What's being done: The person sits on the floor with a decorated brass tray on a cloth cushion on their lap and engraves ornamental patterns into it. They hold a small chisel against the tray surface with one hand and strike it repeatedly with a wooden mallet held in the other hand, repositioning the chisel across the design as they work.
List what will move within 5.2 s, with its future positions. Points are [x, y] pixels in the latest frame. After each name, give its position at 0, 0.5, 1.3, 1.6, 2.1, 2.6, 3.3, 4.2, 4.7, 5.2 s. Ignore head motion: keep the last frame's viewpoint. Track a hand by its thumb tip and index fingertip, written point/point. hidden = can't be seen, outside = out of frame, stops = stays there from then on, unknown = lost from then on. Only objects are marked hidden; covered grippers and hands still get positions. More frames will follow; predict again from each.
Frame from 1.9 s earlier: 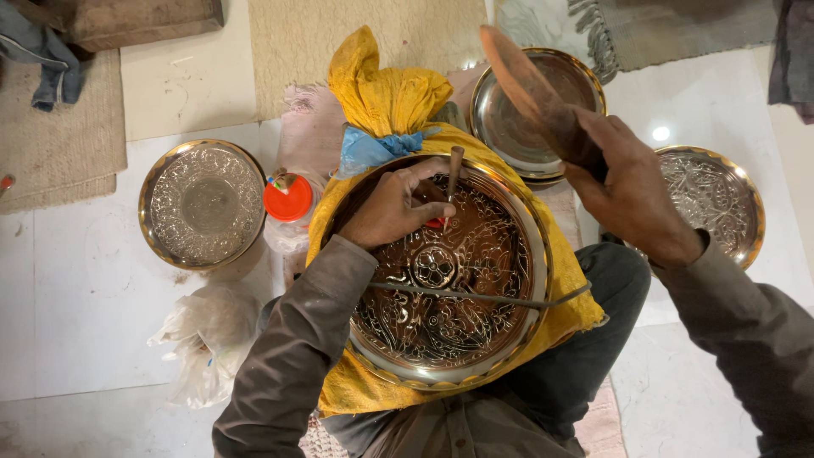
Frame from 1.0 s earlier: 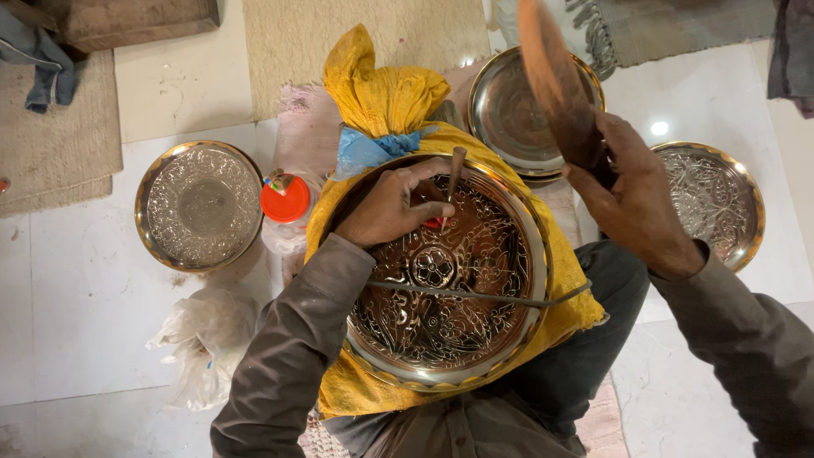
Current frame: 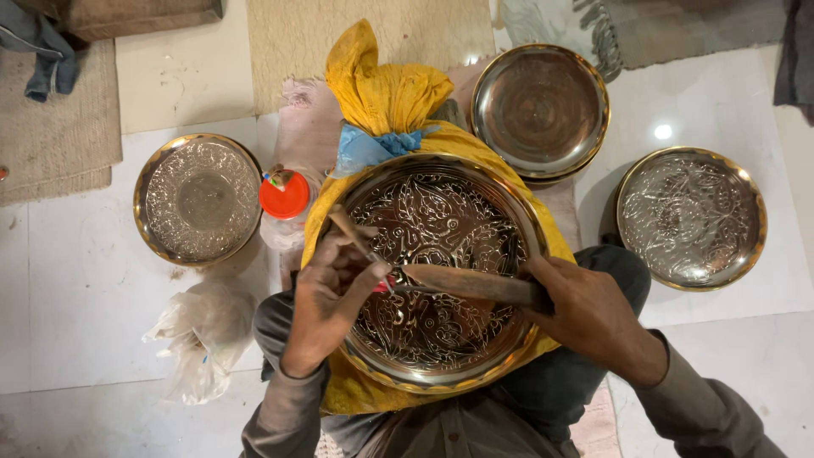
small chisel: [359, 242] [421, 249] [459, 248] [385, 239] [460, 293] [469, 301] [469, 304] [473, 306] [475, 308] [473, 313]
wooden mallet stick: [477, 285] [528, 206] [573, 222] [580, 211] [547, 237] [555, 262] [564, 268] [592, 243] [597, 264] [549, 289]
thin grey cord: [426, 291] [450, 259] [443, 256] [440, 268] stops
left hand: [382, 270]/[371, 235] [433, 281]/[433, 252] [461, 279]/[470, 239] [404, 271]/[399, 240] [461, 324]/[475, 283] [464, 334]/[483, 287] [463, 331]/[482, 285] [461, 333]/[482, 291] stops
right hand: [523, 314]/[528, 275] [530, 254]/[549, 219] [584, 278]/[592, 219] [579, 271]/[583, 237] [559, 298]/[565, 242] [580, 313]/[576, 254] [589, 322]/[579, 261] [596, 313]/[600, 253] [593, 314]/[601, 256] [603, 320]/[587, 275]

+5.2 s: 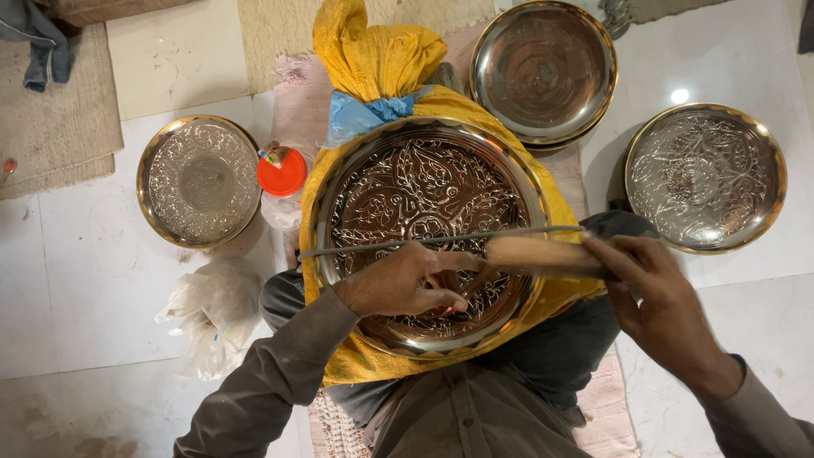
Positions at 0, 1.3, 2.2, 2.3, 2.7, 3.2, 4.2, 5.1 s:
small chisel: [476, 282] [477, 283] [446, 268] [447, 267] [451, 269] [456, 268] [457, 273] [461, 274]
wooden mallet stick: [553, 257] [626, 235] [555, 227] [531, 241] [554, 214] [567, 213] [539, 250] [580, 246]
left hand: [465, 308]/[487, 265] [462, 311]/[493, 269] [450, 298]/[460, 246] [451, 297]/[460, 247] [451, 298]/[461, 250] [451, 297]/[466, 248] [451, 304]/[472, 256] [450, 304]/[482, 263]
right hand: [609, 286]/[592, 241] [601, 289]/[611, 242] [574, 288]/[571, 223] [572, 289]/[560, 227] [573, 274]/[568, 218] [576, 273]/[577, 212] [591, 285]/[577, 237] [599, 294]/[600, 236]

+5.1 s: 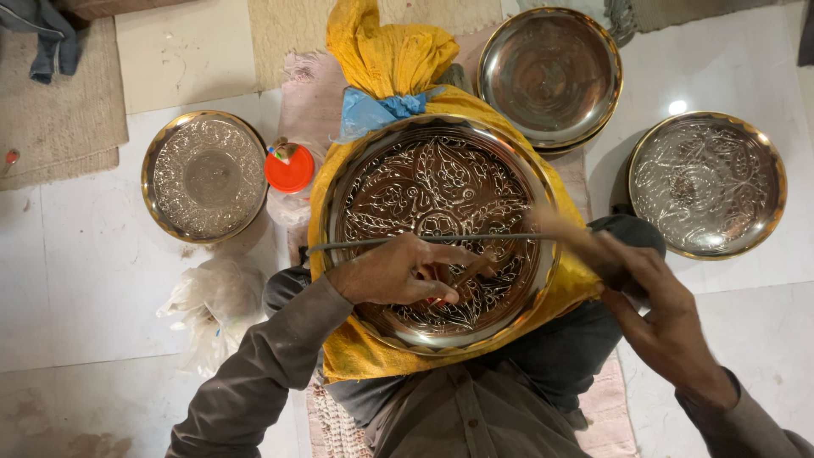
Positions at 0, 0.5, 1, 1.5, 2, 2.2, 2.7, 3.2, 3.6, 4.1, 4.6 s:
small chisel: [467, 274] [454, 264] [460, 263] [461, 263] [461, 264] [460, 265] [462, 266] [460, 269] [459, 272] [460, 268] [450, 261]
wooden mallet stick: [585, 248] [557, 257] [599, 210] [605, 213] [584, 220] [590, 215] [568, 248] [554, 254] [550, 260] [554, 253] [547, 244]
left hand: [456, 303]/[489, 263] [449, 298]/[468, 246] [451, 296]/[469, 242] [452, 294]/[467, 243] [450, 296]/[466, 251] [452, 296]/[468, 250] [449, 296]/[473, 251] [449, 296]/[482, 253] [449, 296]/[483, 254] [448, 295]/[480, 254] [443, 291]/[464, 242]
right hand: [603, 297]/[605, 238] [593, 300]/[589, 243] [599, 279]/[600, 220] [599, 279]/[606, 217] [590, 287]/[599, 229] [590, 289]/[591, 232] [595, 294]/[588, 242] [598, 293]/[589, 246] [605, 294]/[587, 251] [609, 296]/[592, 247] [590, 288]/[582, 236]

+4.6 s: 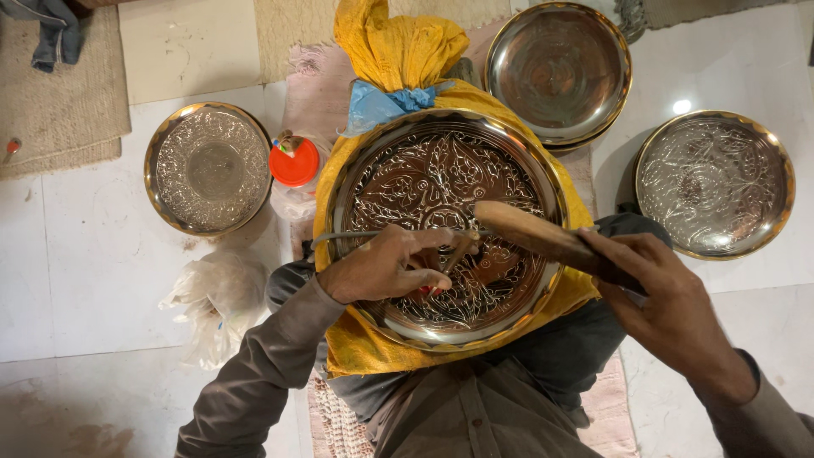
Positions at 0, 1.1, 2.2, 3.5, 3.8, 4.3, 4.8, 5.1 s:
small chisel: [455, 257] [458, 261] [473, 272] [464, 269] [464, 270] [465, 270] [465, 265] [468, 273]
wooden mallet stick: [553, 242] [545, 247] [557, 250] [559, 236] [544, 244] [550, 244] [578, 238] [565, 247]
left hand: [448, 287]/[470, 239] [450, 289]/[471, 245] [465, 308]/[483, 258] [459, 300]/[472, 251] [459, 298]/[471, 249] [456, 303]/[474, 252] [462, 297]/[477, 257] [468, 301]/[475, 275]

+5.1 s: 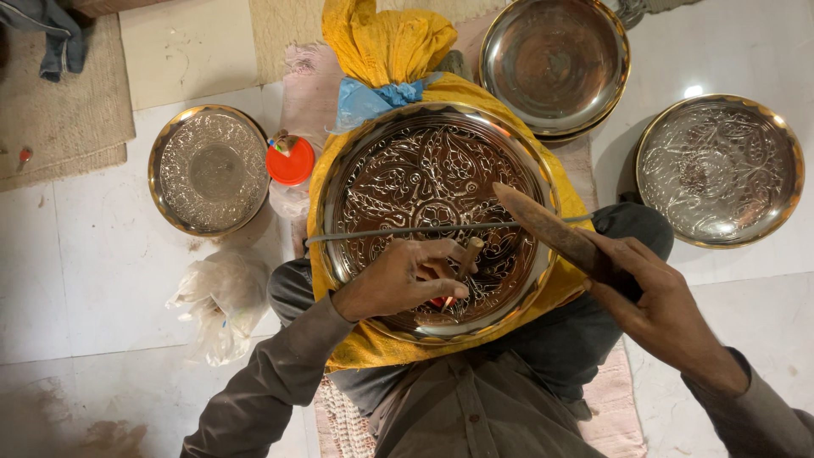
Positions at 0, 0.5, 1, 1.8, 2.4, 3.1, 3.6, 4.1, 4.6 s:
small chisel: [464, 266] [465, 265] [469, 266] [475, 268] [479, 269] [479, 274] [479, 275] [473, 269] [447, 262]
wooden mallet stick: [562, 238] [563, 229] [558, 228] [554, 246] [583, 243] [563, 259] [570, 266] [584, 250] [555, 236]
left hand: [464, 294]/[471, 268] [469, 294]/[476, 252] [468, 299]/[477, 258] [466, 298]/[478, 251] [466, 300]/[481, 256] [465, 307]/[480, 262] [463, 307]/[481, 264] [454, 299]/[474, 263] [449, 290]/[462, 248]
right hand: [588, 289]/[584, 232] [592, 279]/[581, 220] [594, 282]/[576, 220] [607, 283]/[588, 231] [612, 290]/[601, 234] [619, 292]/[601, 243] [626, 293]/[608, 249] [608, 294]/[603, 237] [597, 280]/[578, 218]

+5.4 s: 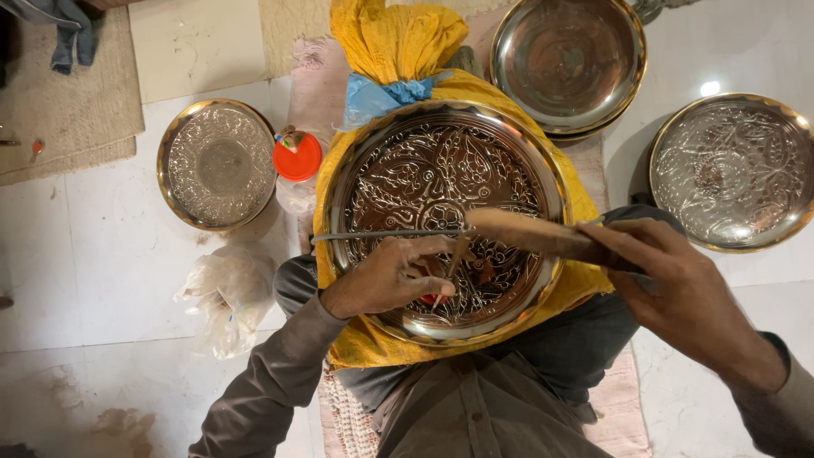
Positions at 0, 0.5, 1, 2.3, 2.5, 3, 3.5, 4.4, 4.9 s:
wooden mallet stick: [549, 239] [547, 241] [549, 240] [543, 245] [542, 246] [549, 245] [577, 222] [570, 240] [576, 236]
right hand: [601, 278]/[586, 228] [608, 276]/[586, 226] [600, 279]/[583, 227] [598, 283]/[584, 235] [604, 283]/[584, 236] [604, 287]/[588, 237] [601, 284]/[604, 224] stops

